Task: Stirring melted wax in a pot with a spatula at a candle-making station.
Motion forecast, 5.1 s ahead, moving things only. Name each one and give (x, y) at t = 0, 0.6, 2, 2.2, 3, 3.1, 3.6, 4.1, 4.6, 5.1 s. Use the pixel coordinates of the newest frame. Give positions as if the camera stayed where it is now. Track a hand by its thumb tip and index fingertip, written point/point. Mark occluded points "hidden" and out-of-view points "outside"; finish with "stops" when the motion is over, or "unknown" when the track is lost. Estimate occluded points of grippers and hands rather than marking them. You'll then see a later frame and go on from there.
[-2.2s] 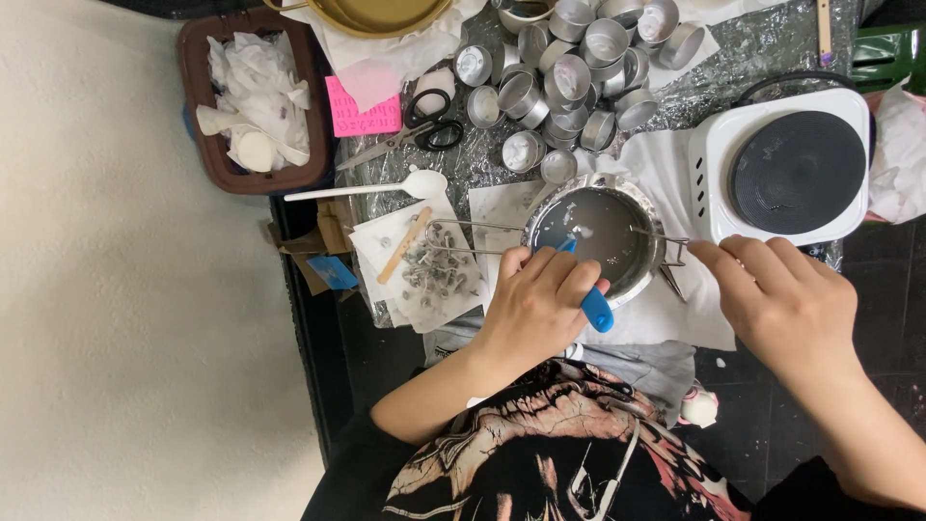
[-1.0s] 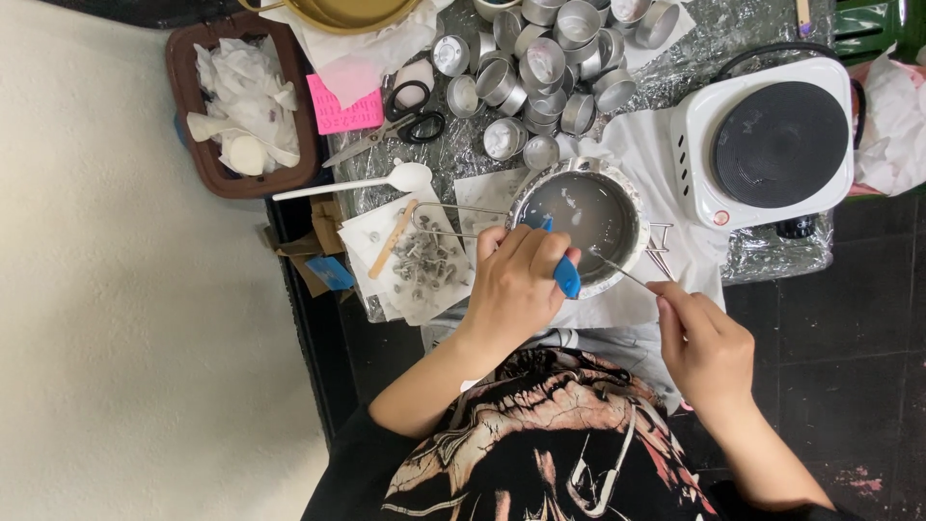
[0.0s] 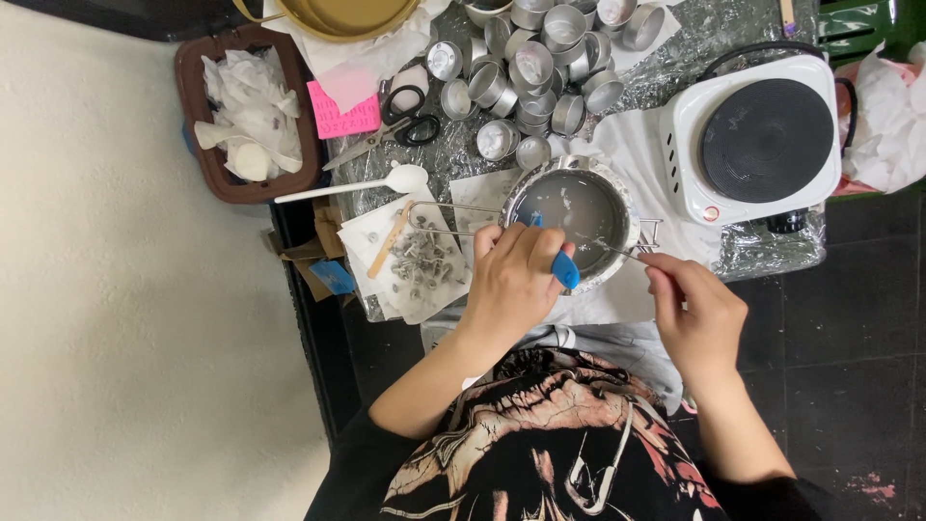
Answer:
blue silicone spatula: (554, 252) (547, 243) (549, 245) (553, 249) (548, 259) (543, 261) (548, 263) stops
thin metal tool with pink handle: (645, 262) (647, 270) (647, 265) (625, 256) (637, 264) (640, 255) (626, 284) (626, 291) (629, 295) (625, 270)
left hand: (569, 251)/(556, 240) (564, 241)/(550, 234) (565, 244)/(550, 235) (568, 247)/(554, 238) (569, 260)/(581, 235) (569, 263)/(589, 238) (588, 263)/(595, 251) (590, 268)/(593, 253) (590, 272)/(603, 254) (592, 265)/(593, 247)
right hand: (654, 268)/(649, 256) (668, 279)/(664, 271) (665, 278)/(668, 272) (647, 268)/(647, 260) (661, 268)/(663, 263) (655, 265)/(654, 261) (664, 296)/(633, 290) (663, 317)/(632, 301) (668, 327)/(638, 310) (648, 275)/(634, 272)

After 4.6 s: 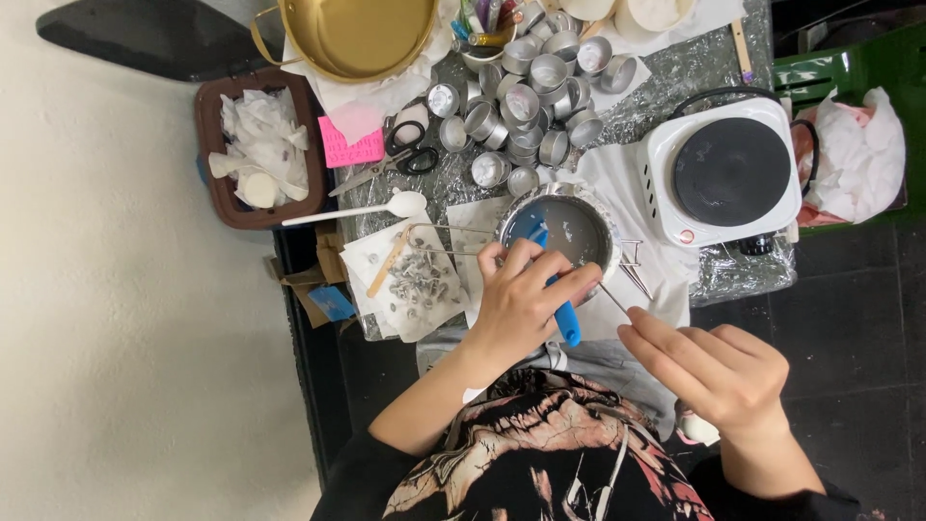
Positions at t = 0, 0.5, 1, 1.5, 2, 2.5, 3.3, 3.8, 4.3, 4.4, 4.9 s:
blue silicone spatula: (554, 287) (548, 287) (542, 287) (541, 287) (529, 284) (527, 280) (515, 278) (599, 283) (612, 255) (606, 255) (575, 257)
thin metal tool with pink handle: (621, 307) (616, 284) (633, 264) (632, 267) (663, 260) (656, 259) (653, 253) (639, 265) (620, 281) stops
left hand: (585, 290)/(596, 272) (586, 283)/(586, 265) (581, 272)/(582, 264) (581, 271)/(582, 260) (566, 271)/(575, 262) (579, 267)/(567, 264) (550, 283)/(538, 257) (593, 313)/(584, 231) (479, 274)/(477, 238) stops
right hand: (659, 336)/(630, 320) (638, 288)/(624, 284) (656, 263)/(667, 252) (651, 264)/(663, 260) (703, 261)/(709, 255) (697, 266)/(699, 258) (659, 282)/(665, 275) (614, 284)/(617, 275) (651, 253)/(650, 250) (644, 258)/(645, 250) (612, 273)/(606, 269)

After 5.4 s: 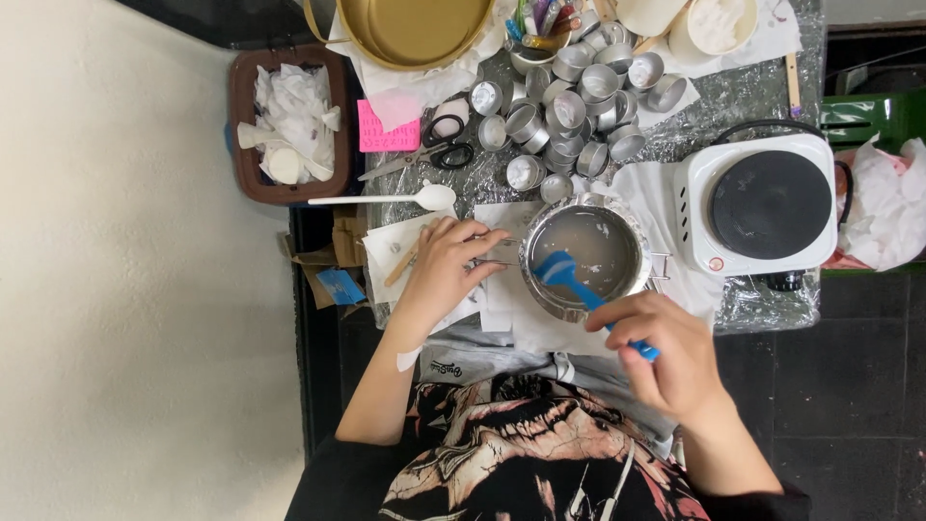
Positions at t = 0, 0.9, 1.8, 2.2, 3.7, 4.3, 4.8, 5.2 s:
blue silicone spatula: (593, 301) (640, 301) (655, 263) (662, 284) (625, 293) (637, 296) (674, 272) (672, 293)
left hand: (503, 272)/(505, 236) (503, 275)/(507, 237) (507, 276)/(509, 240) (508, 279)/(509, 241) (506, 290)/(506, 255) (508, 294)/(504, 258) (525, 303)/(512, 270) (532, 308)/(514, 277)
right hand: (610, 340)/(619, 335) (678, 346)/(680, 329) (677, 292)/(690, 279) (714, 267)/(718, 271) (636, 313)/(644, 312) (661, 308)/(667, 308) (673, 284)/(685, 280) (684, 277)/(680, 286)

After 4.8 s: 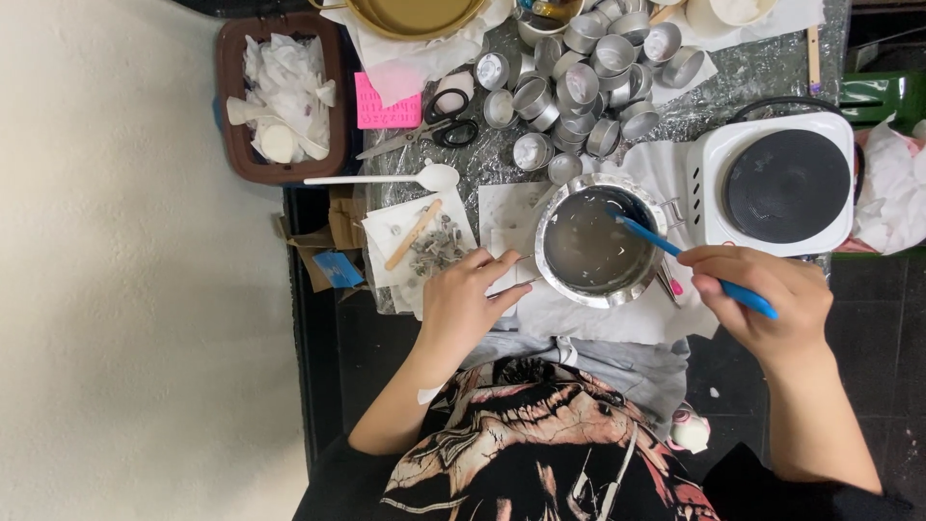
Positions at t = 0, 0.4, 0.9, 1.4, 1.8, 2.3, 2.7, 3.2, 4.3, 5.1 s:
blue silicone spatula: (686, 259) (683, 280) (645, 310) (666, 262) (672, 274) (691, 234) (594, 258) (669, 272) (648, 262) (681, 270)
right hand: (684, 272)/(697, 268) (696, 264)/(691, 274) (646, 299)/(648, 304) (720, 256)/(695, 258) (710, 275)/(696, 286) (705, 235)/(725, 235) (584, 287)/(597, 272) (691, 287)/(696, 285) (662, 273)/(666, 273) (722, 277)/(703, 284)

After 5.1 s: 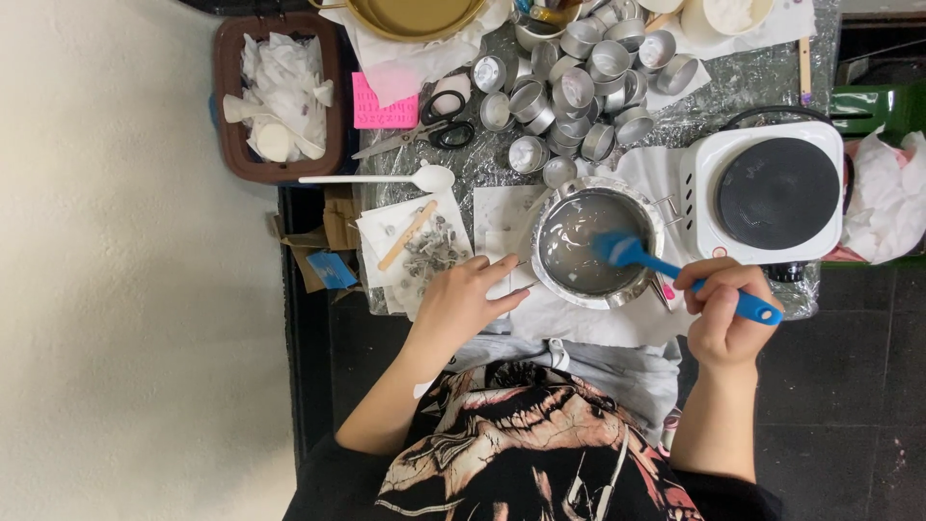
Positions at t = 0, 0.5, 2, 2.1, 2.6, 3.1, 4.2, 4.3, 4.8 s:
blue silicone spatula: (680, 275) (674, 270) (649, 295) (667, 292) (695, 257) (671, 217) (685, 249) (682, 242) (689, 216)
right hand: (720, 281)/(702, 289) (726, 278)/(705, 289) (691, 330)/(689, 304) (708, 315)/(712, 297) (718, 256)/(743, 264) (693, 208)/(702, 207) (737, 280)/(729, 251) (714, 272)/(717, 245) (713, 246)/(724, 208)

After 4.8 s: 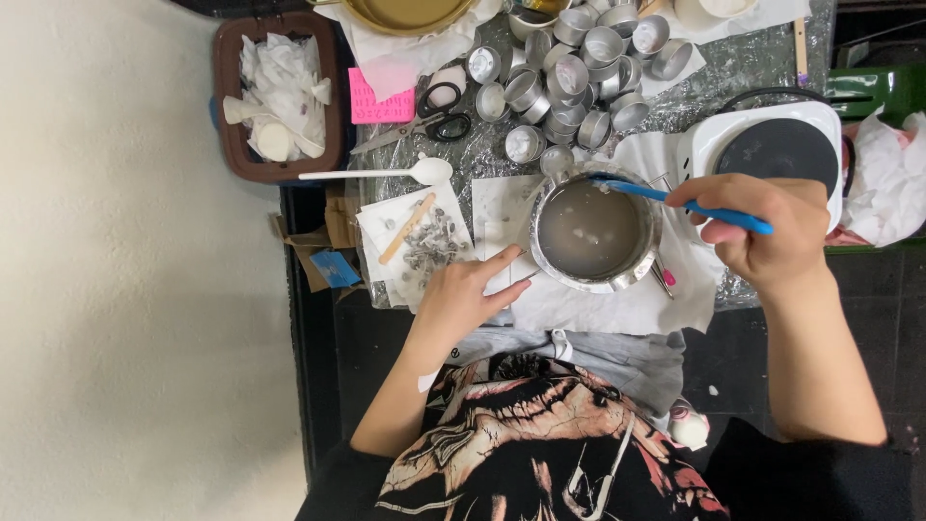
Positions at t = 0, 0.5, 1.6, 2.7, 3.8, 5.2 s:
blue silicone spatula: (677, 200) (677, 218) (607, 261) (678, 205) (678, 235) (659, 243)
right hand: (701, 229)/(712, 191) (672, 219)/(697, 204) (624, 232)/(623, 243) (705, 206)/(722, 204) (690, 236)/(719, 229) (683, 265)/(708, 258)

